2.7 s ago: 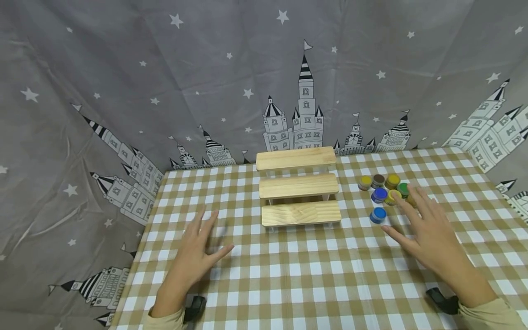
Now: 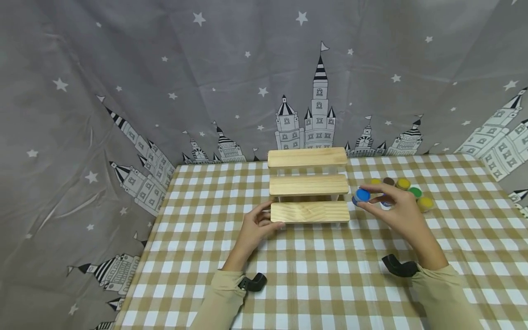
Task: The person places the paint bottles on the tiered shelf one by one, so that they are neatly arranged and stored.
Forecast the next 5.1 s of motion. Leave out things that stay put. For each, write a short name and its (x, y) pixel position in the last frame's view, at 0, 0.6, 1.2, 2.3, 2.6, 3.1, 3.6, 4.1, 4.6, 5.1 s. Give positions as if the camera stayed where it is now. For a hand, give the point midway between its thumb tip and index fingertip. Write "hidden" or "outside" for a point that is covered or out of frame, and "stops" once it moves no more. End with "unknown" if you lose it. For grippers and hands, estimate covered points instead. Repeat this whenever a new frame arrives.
light blue paint bottle: (361, 196) (337, 179) (308, 165) (283, 154) stops
right hand: (350, 195) (326, 179) (296, 163) (270, 153) (272, 153) (289, 157) (273, 153) (273, 153) (290, 154) (335, 166)

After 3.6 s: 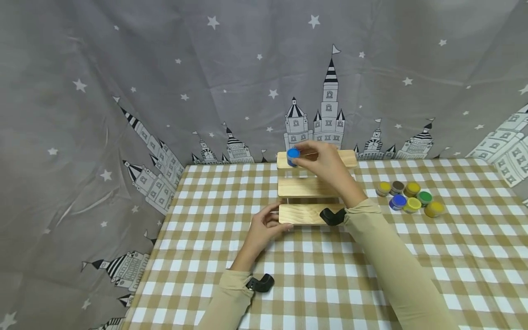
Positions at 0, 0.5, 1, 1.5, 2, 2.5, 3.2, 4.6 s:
right hand: (282, 154) (283, 155) (299, 155) (345, 168) (397, 186) (428, 196) (426, 206) (425, 203)

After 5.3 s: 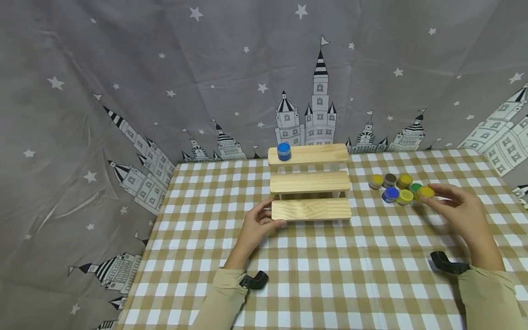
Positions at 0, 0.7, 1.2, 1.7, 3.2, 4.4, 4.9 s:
ochre yellow paint bottle: (424, 194) (395, 177) (368, 160) (339, 151) (308, 149) stops
right hand: (416, 192) (385, 175) (357, 159) (330, 149) (298, 147) (346, 158) (381, 177)

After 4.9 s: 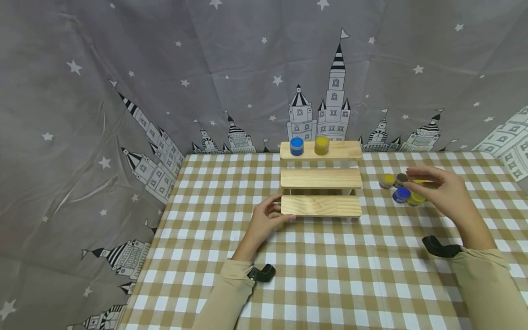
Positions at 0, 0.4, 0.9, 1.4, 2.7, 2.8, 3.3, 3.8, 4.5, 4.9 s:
green paint bottle: (429, 191) (429, 191) (428, 191) (429, 191) (411, 172) (407, 169) (385, 156) (365, 148) (350, 146) (347, 144)
right hand: (395, 177) (418, 185) (417, 188) (417, 188) (401, 169) (398, 166) (375, 153) (356, 146) (339, 143) (337, 142)

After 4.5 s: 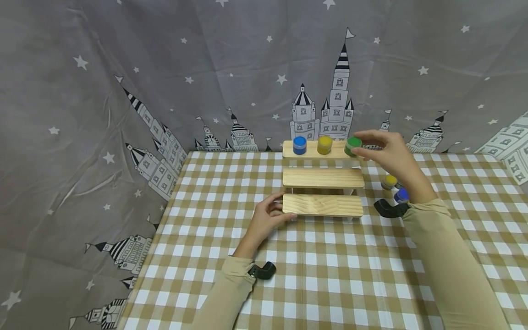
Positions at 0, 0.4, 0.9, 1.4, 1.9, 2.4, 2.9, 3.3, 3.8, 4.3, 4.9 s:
right hand: (342, 143) (340, 142) (346, 142) (357, 150) (375, 165) (406, 184) (408, 195) (408, 196) (408, 195) (410, 192) (405, 187)

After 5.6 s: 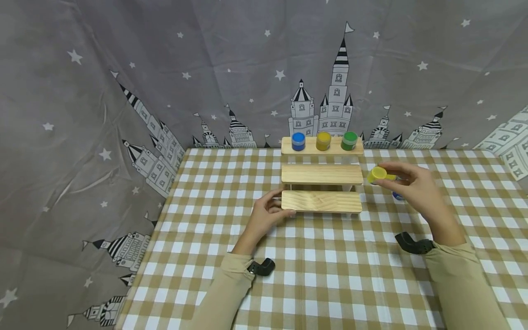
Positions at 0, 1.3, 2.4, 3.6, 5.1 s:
lemon yellow paint bottle: (377, 175) (303, 169) (297, 170) stops
right hand: (367, 172) (293, 167) (291, 168) (362, 171) (391, 189)

